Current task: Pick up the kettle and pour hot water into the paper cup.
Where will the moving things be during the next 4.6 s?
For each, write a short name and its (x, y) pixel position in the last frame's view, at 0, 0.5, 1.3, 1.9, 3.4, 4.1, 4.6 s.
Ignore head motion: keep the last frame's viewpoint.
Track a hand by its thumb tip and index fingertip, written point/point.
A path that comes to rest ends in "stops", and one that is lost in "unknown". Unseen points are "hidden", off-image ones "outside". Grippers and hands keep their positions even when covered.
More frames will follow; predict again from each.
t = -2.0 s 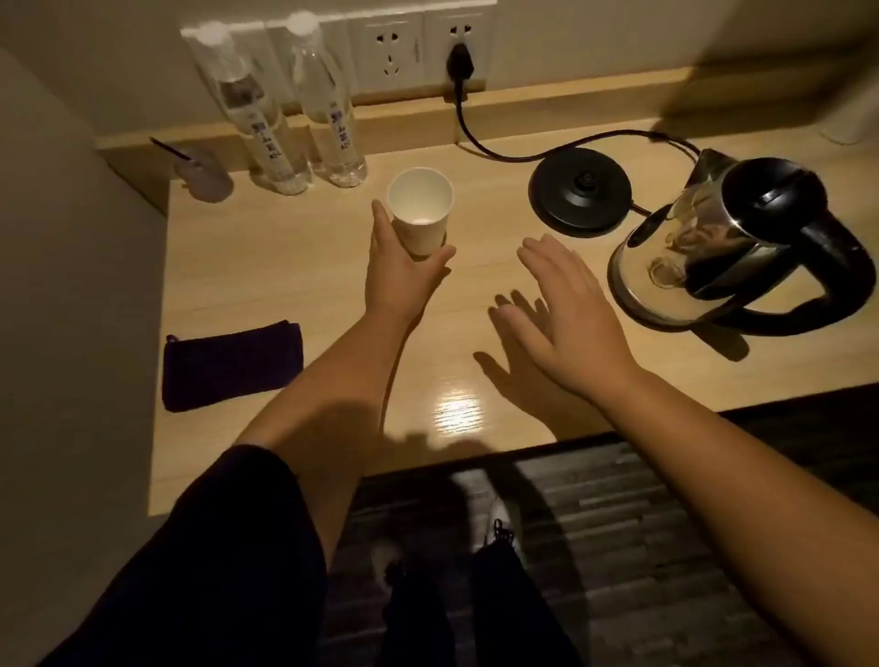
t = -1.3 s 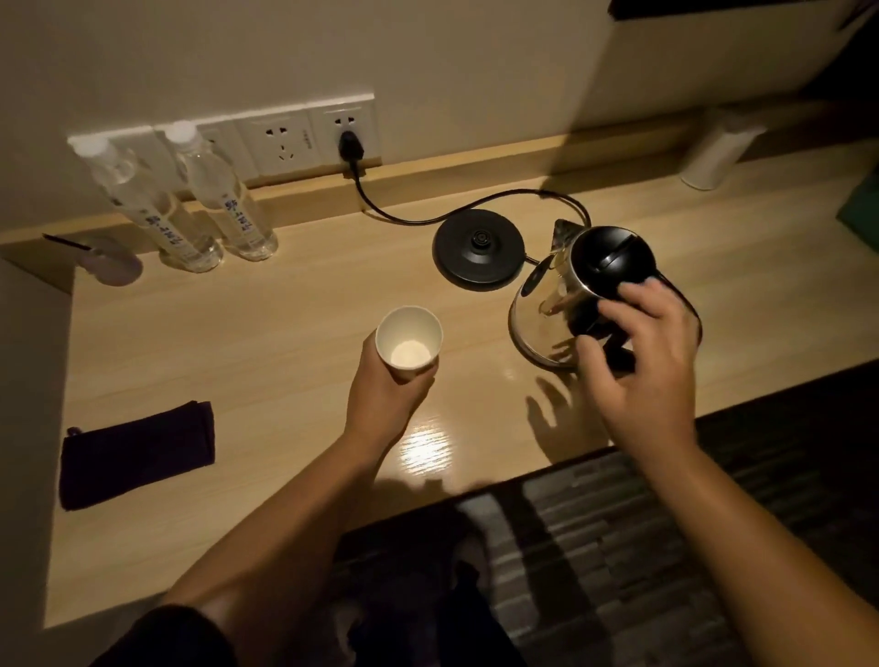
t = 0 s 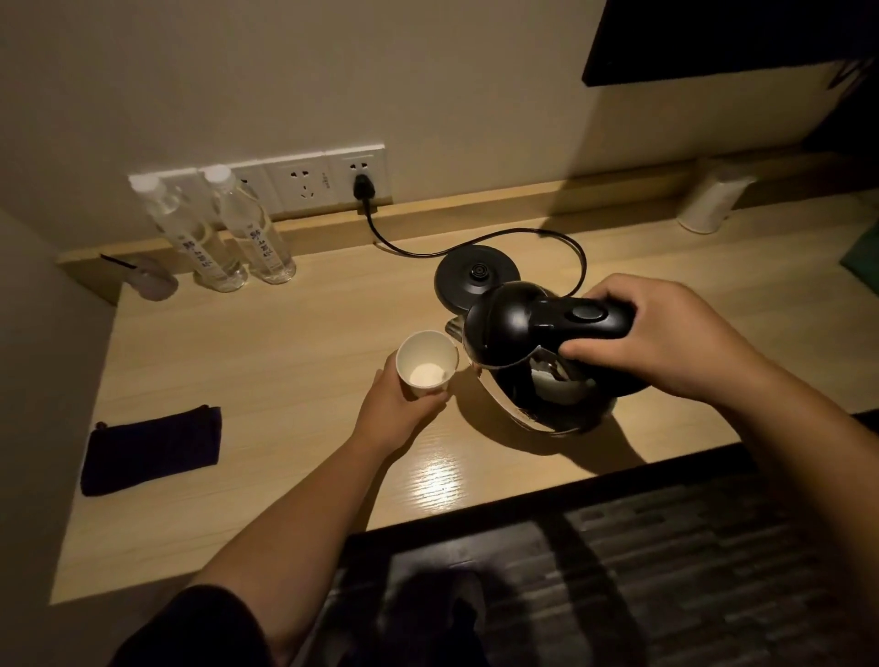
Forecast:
right hand: (567, 351)/(576, 322) (518, 327)/(527, 300) (498, 327)/(512, 301) stops

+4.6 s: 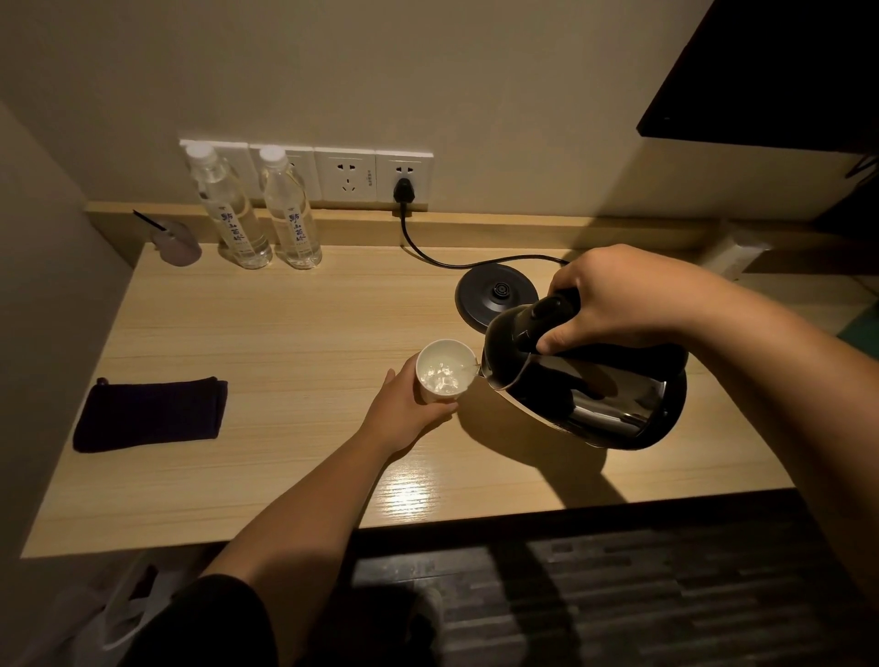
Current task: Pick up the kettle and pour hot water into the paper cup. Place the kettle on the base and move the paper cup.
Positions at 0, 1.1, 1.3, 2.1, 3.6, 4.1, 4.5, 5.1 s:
white paper cup: (446, 371) (446, 371) (446, 370) (445, 371) (373, 267) stops
steel electric kettle with black handle: (581, 374) (582, 372) (583, 370) (561, 383) (524, 382) (522, 382) (520, 363) (510, 269)
left hand: (459, 404)/(434, 349) (459, 403)/(435, 351) (458, 402)/(435, 349) (459, 405)/(435, 352) (391, 292)/(358, 257) (388, 285)/(353, 255) (396, 373)/(372, 346) (395, 386)/(373, 358)
right hand: (534, 343)/(547, 317) (529, 337)/(543, 312) (530, 337)/(544, 312) (614, 391)/(627, 362) (585, 404)/(611, 378) (579, 405)/(606, 378) (584, 380)/(608, 353) (560, 260)/(575, 247)

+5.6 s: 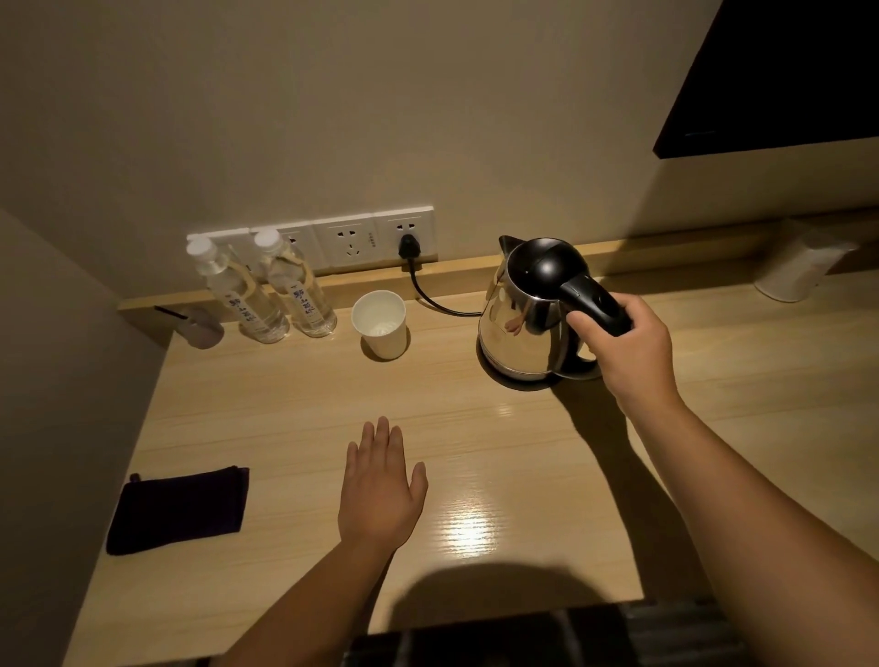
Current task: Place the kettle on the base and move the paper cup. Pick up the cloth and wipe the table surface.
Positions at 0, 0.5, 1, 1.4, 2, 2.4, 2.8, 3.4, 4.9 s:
steel electric kettle with black handle: (536, 311) (539, 310) (554, 307) stops
dark purple cloth: (179, 507) (179, 507) (179, 507) (179, 507) (179, 507) (171, 509) (196, 529) (232, 505) (222, 417)
left hand: (417, 460)/(393, 426) (416, 460)/(392, 424) (370, 513)/(350, 463) (308, 552)/(289, 500) (241, 624)/(236, 561) (81, 587)/(46, 582) (98, 574)/(119, 585) (94, 578)/(102, 602) (92, 570)/(120, 585)
right hand: (572, 316)/(590, 296) (580, 323)/(619, 286) (424, 506)/(438, 457) (342, 549)/(360, 486) (219, 534)/(244, 474) (135, 564)/(146, 502) (156, 599)/(172, 528) (211, 484)/(204, 489) (202, 441)/(198, 412)

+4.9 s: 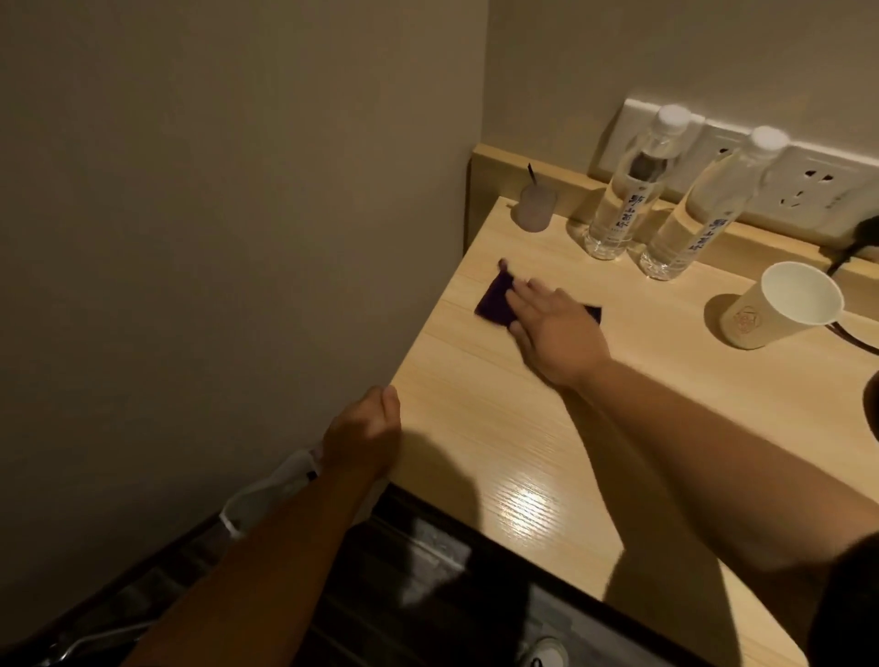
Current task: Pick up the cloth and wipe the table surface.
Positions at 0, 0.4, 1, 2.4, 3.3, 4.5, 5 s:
dark purple cloth: (529, 308) (528, 471) (521, 504) (687, 351) (767, 399) (737, 604) (830, 566)
left hand: (386, 383)/(390, 407) (388, 382)/(388, 409) (386, 384)/(386, 408) (386, 379)/(380, 409) (387, 380)/(371, 405) stops
right hand: (516, 323)/(514, 292) (527, 502)/(510, 464) (509, 545)/(498, 495) (678, 356)/(679, 329) (753, 413)/(760, 377) (738, 642)/(721, 589) (806, 589)/(822, 535)

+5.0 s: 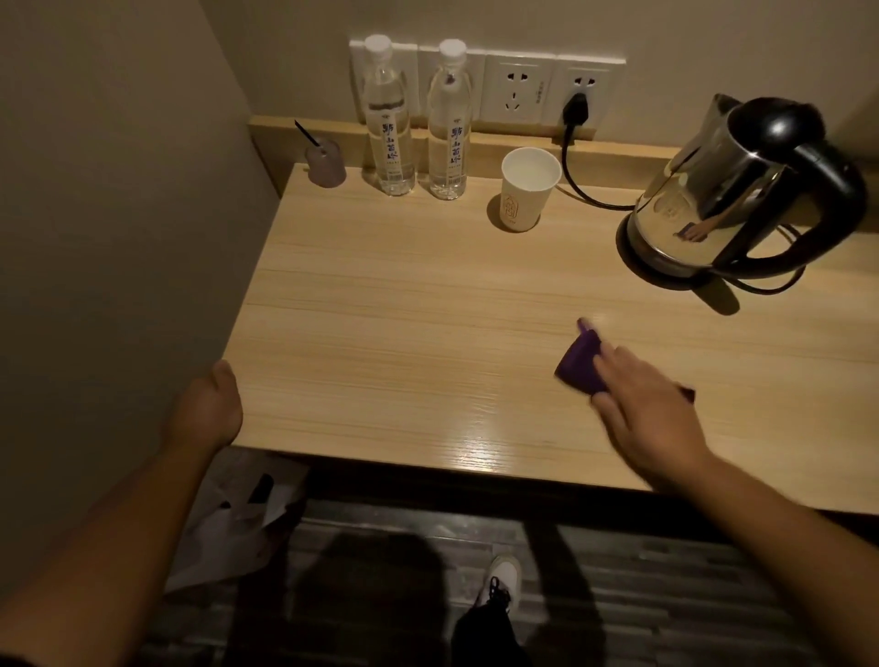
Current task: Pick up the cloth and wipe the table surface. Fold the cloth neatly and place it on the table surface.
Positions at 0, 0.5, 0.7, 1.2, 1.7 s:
dark purple cloth: (611, 375) (458, 540) (347, 562) (313, 507) (350, 255)
left hand: (217, 359)/(215, 394) (247, 398)/(213, 387) (271, 452)/(265, 398) (263, 485)/(267, 457) (296, 288)/(307, 267)
right hand: (593, 396)/(597, 354) (475, 577)/(440, 527) (377, 598)/(357, 557) (367, 498)/(354, 468) (388, 262)/(383, 253)

